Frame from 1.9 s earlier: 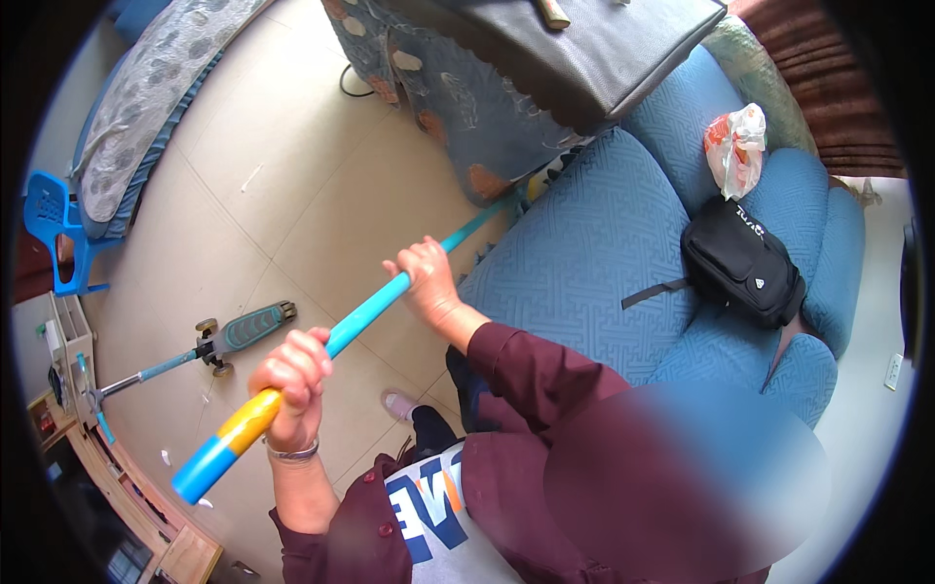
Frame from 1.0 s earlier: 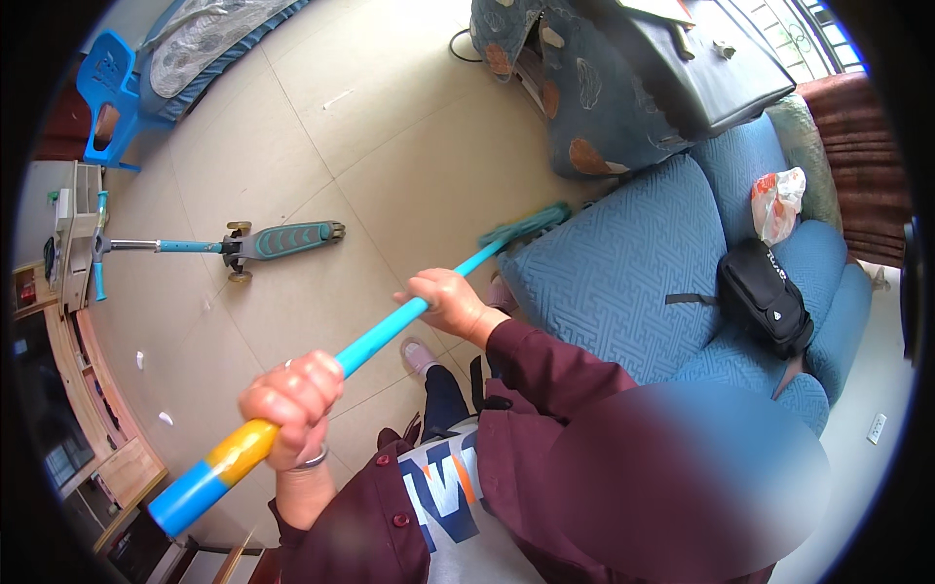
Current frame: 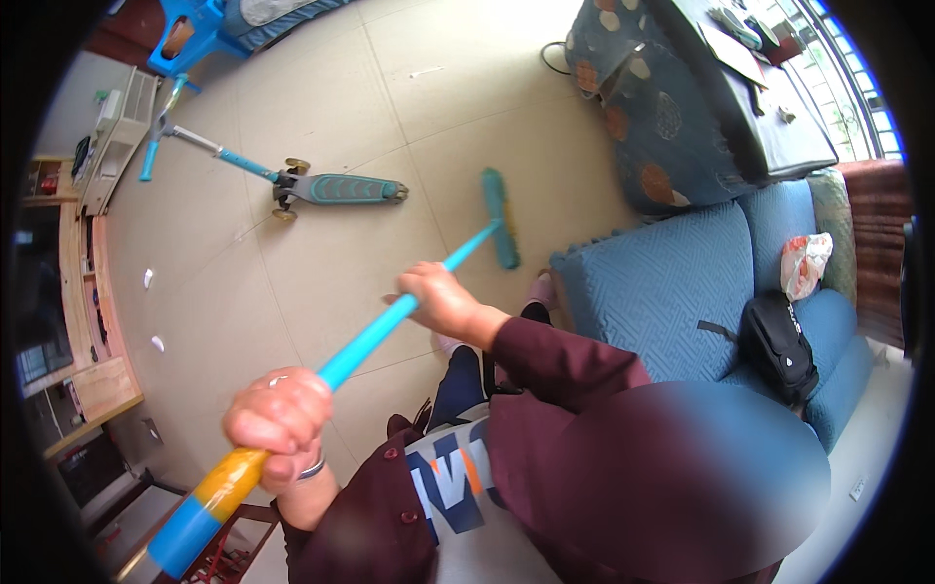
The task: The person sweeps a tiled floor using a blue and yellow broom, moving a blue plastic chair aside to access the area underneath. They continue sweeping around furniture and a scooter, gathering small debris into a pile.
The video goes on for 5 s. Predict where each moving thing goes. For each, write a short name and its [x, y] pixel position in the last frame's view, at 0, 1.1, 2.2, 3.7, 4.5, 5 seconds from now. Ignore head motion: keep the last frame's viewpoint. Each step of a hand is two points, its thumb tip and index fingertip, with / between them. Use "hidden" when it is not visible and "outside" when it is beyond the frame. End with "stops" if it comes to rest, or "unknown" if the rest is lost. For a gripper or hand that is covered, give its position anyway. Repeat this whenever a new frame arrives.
blue and yellow broom: [389, 320] [326, 402] [191, 448] [118, 320] [177, 501] [318, 581]
teal kick scooter: [289, 185] [289, 185] [289, 185] [339, 188] [456, 361] [541, 451]
left hand: [283, 472]/[288, 451] [252, 473]/[258, 483] [172, 497]/[176, 503] [111, 301]/[110, 313] [152, 484]/[148, 480] [302, 576]/[281, 569]
right hand: [391, 305]/[413, 300] [354, 374]/[356, 371] [221, 420]/[211, 411] [214, 156]/[220, 163] [423, 528]/[418, 522] [544, 567]/[543, 559]

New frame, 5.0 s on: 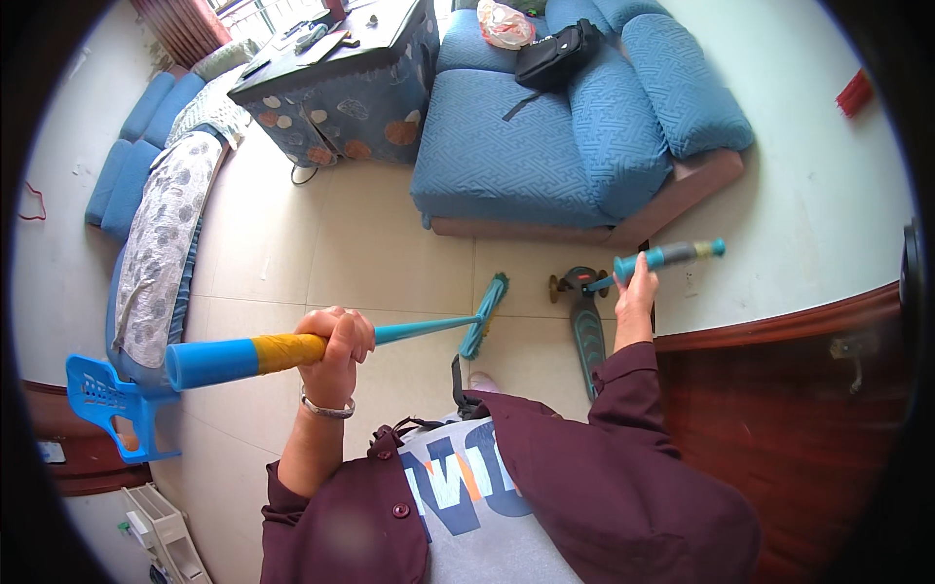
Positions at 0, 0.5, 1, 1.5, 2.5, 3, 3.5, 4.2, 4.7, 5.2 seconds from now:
blue and yellow broom: [387, 334] [358, 357] [354, 382] [335, 425] [264, 493] [276, 392] [212, 330] [185, 311] [248, 207] [196, 193]
left hand: [349, 316]/[342, 346] [339, 363]/[325, 385] [297, 419]/[288, 415] [288, 462]/[288, 471] [233, 528]/[237, 540] [234, 432]/[230, 440] [165, 339]/[165, 348] [140, 298]/[142, 314] [207, 206]/[202, 210] [162, 167]/[160, 181]
right hand: [640, 248]/[636, 252] [438, 348]/[429, 312] [394, 371]/[390, 363] [373, 409]/[372, 406] [296, 478]/[293, 475] [311, 374]/[310, 371] [252, 330]/[251, 329] [223, 321]/[223, 318] [285, 213]/[284, 213] [225, 216]/[228, 212]

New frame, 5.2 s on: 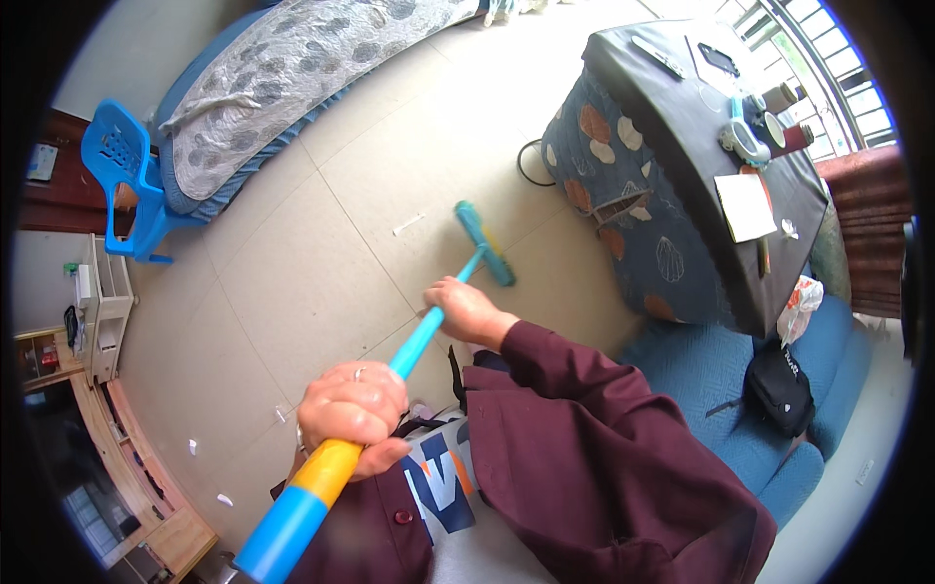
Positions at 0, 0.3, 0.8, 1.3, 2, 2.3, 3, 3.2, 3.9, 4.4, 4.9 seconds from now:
blue and yellow broom: [424, 331] [454, 296] [300, 378] [308, 429] [288, 474] [272, 497] [311, 441] [301, 455] [309, 393] [269, 463] [271, 481]
left hand: [417, 438]/[383, 435] [418, 351]/[402, 360] [261, 469]/[258, 470] [257, 481]/[264, 495] [244, 523]/[254, 539] [244, 557]/[249, 572] [259, 501]/[261, 508] [256, 507]/[261, 521] [270, 446]/[274, 451] [235, 528]/[246, 537] [230, 540]/[240, 548]
right hand: [431, 315]/[440, 312] [472, 280]/[470, 279] [328, 364]/[329, 358] [348, 400]/[347, 394] [317, 445]/[320, 439] [294, 464]/[297, 458] [348, 405]/[351, 400] [333, 421]/[336, 415] [342, 352]/[339, 351] [296, 428]/[294, 424] [301, 431]/[300, 425]

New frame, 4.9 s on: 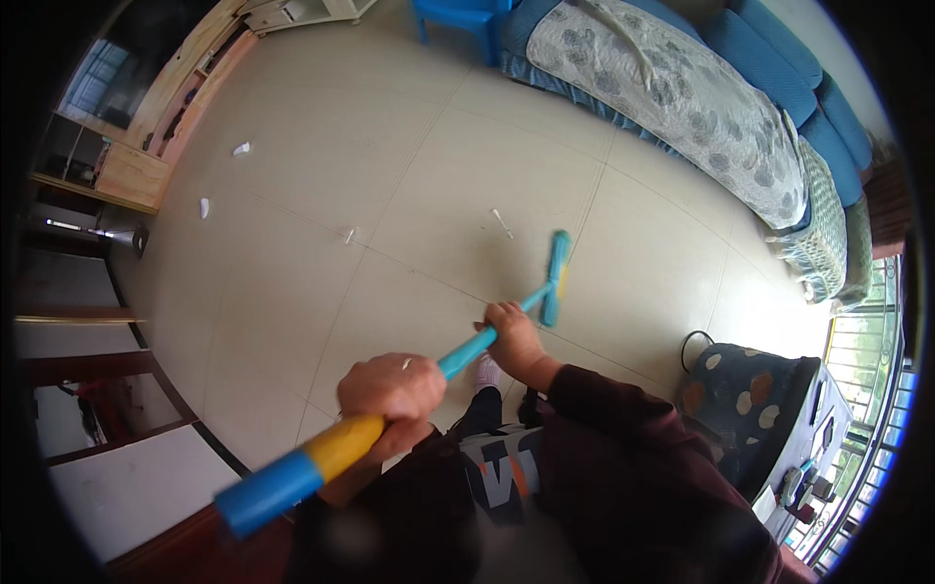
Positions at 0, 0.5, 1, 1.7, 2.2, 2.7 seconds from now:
blue and yellow broom: [470, 349] [503, 330] [554, 330] [753, 311] [745, 250] [724, 321]
left hand: [447, 395]/[423, 405] [493, 383]/[468, 386] [575, 349]/[548, 351] [774, 323]/[766, 317] [811, 244]/[800, 249] [764, 308]/[757, 311]
right hand: [489, 325]/[498, 323] [501, 319]/[510, 316] [548, 333]/[551, 326] [741, 313]/[740, 312] [697, 250]/[699, 255] [689, 325]/[695, 328]

